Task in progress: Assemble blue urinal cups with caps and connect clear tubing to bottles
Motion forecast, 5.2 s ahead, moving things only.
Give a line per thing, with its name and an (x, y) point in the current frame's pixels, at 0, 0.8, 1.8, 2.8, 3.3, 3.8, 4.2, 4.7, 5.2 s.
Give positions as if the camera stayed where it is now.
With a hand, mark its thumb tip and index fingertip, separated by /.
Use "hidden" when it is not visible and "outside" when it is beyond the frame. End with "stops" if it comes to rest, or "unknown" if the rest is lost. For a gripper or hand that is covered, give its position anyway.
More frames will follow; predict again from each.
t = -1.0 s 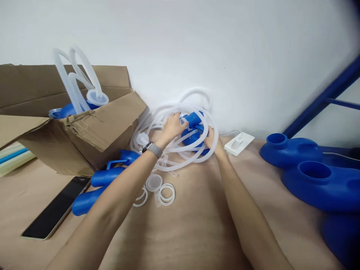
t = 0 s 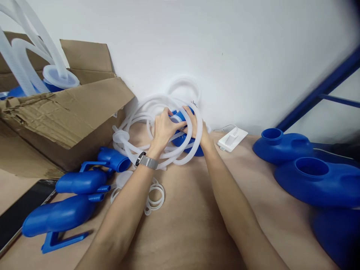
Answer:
blue urinal cup with handle: (181, 116) (183, 115) (180, 118) (180, 117) (180, 117) (180, 117) (180, 116) (177, 119) (164, 118)
clear corrugated tubing: (193, 143) (193, 143) (193, 143) (193, 143) (193, 143) (193, 143) (193, 143) (191, 147) (199, 147)
translucent cap with tab: (175, 120) (176, 119) (169, 183) (170, 197) stops
white plastic ring: hidden (176, 119) (176, 119) (174, 136) (169, 158) (164, 180) (160, 197) stops
left hand: (183, 123)/(173, 116) (181, 127)/(173, 123) (180, 174)/(176, 158) (173, 146)/(167, 149) (184, 197)/(186, 184) unknown

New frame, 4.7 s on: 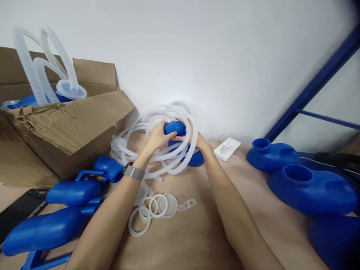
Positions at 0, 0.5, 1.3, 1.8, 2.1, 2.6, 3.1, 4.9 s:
blue urinal cup with handle: (175, 128) (163, 127) (164, 123) (164, 122) (167, 120) (165, 119) (166, 127) (123, 99)
clear corrugated tubing: (188, 153) (196, 153) (197, 157) (195, 157) (196, 156) (196, 159) (195, 159) (192, 173)
left hand: (175, 132)/(170, 125) (164, 130)/(158, 124) (159, 130)/(163, 117) (159, 128)/(165, 116) (154, 123)/(169, 117) (157, 124)/(165, 113) (163, 126)/(162, 120) (154, 129)/(134, 96)
right hand: (172, 138)/(175, 117) (180, 127)/(178, 115) (178, 118)/(177, 125) (177, 116)/(179, 124) (178, 116)/(185, 127) (176, 118)/(181, 122) (187, 106)/(185, 116) (193, 113)/(194, 111)

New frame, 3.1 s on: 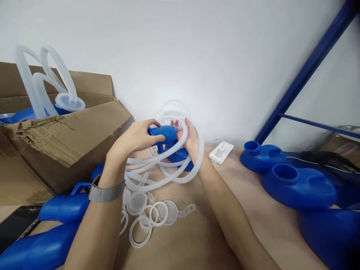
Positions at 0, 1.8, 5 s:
blue urinal cup with handle: (164, 135) (125, 113) hidden
blue urinal bottle: (179, 156) (179, 156) (204, 145)
clear corrugated tubing: (193, 165) (190, 179) (190, 179)
left hand: (161, 135)/(159, 128) (156, 140)/(134, 109) outside
right hand: (182, 114)/(180, 124) (189, 121)/(189, 119) (198, 137)/(201, 126)

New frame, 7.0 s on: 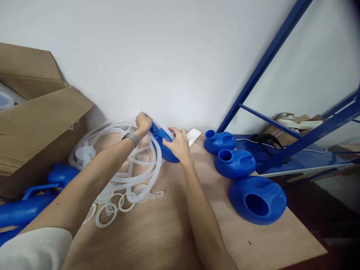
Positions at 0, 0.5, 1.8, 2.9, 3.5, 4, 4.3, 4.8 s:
blue urinal bottle: (167, 146) (172, 146) (203, 188) (200, 166) (200, 166) (200, 166) (200, 166) (203, 165)
clear corrugated tubing: (152, 165) (154, 162) (148, 161) (147, 158) stops
left hand: (149, 116)/(149, 116) (147, 109)/(150, 110) (131, 151)/(138, 141) (39, 229)/(68, 202) (108, 180)/(120, 167) (108, 166)/(121, 159) (109, 175)/(112, 161) (185, 165)/(179, 164)
right hand: (164, 139)/(165, 129) (169, 141)/(169, 131) (221, 187)/(215, 173) (146, 199)/(149, 175) (168, 194)/(162, 185) (163, 207)/(159, 199) (170, 198)/(165, 189) (178, 165)/(182, 149)

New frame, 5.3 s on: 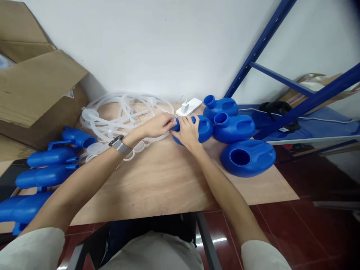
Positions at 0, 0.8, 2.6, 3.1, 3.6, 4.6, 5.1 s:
blue urinal cup with handle: (22, 208) (22, 208) (22, 208) hidden hidden (151, 158) (150, 150)
white plastic ring: (174, 121) (171, 123) (154, 157) (166, 152) (169, 150) (165, 144) (170, 143)
right hand: (170, 126)/(175, 120) (169, 128)/(174, 121) (151, 159)/(163, 163) (163, 142)/(168, 144) (168, 139)/(170, 143) (157, 139)/(157, 145) (165, 136)/(166, 140)

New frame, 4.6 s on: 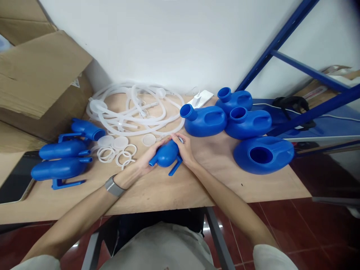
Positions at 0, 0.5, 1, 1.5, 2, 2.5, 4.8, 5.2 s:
blue urinal cup with handle: (166, 154) (166, 145) (170, 146) (166, 144) (164, 143) (163, 143) (140, 129) (134, 130)
white plastic ring: (181, 139) (186, 138) (187, 143) (184, 143) (182, 140) (181, 140) (158, 122) (155, 126)
left hand: (166, 138)/(172, 138) (166, 147)/(163, 137) (165, 153)/(161, 136) (164, 150)/(159, 136) (162, 146)/(159, 134) (159, 143)/(157, 129) (137, 124)/(140, 127) (122, 121)/(128, 122)
right hand: (171, 133)/(170, 140) (181, 131)/(180, 135) (191, 131)/(175, 132) (190, 134)/(173, 131) (187, 133)/(173, 130) (185, 132)/(174, 127) (161, 145)/(156, 142) (132, 154)/(129, 151)

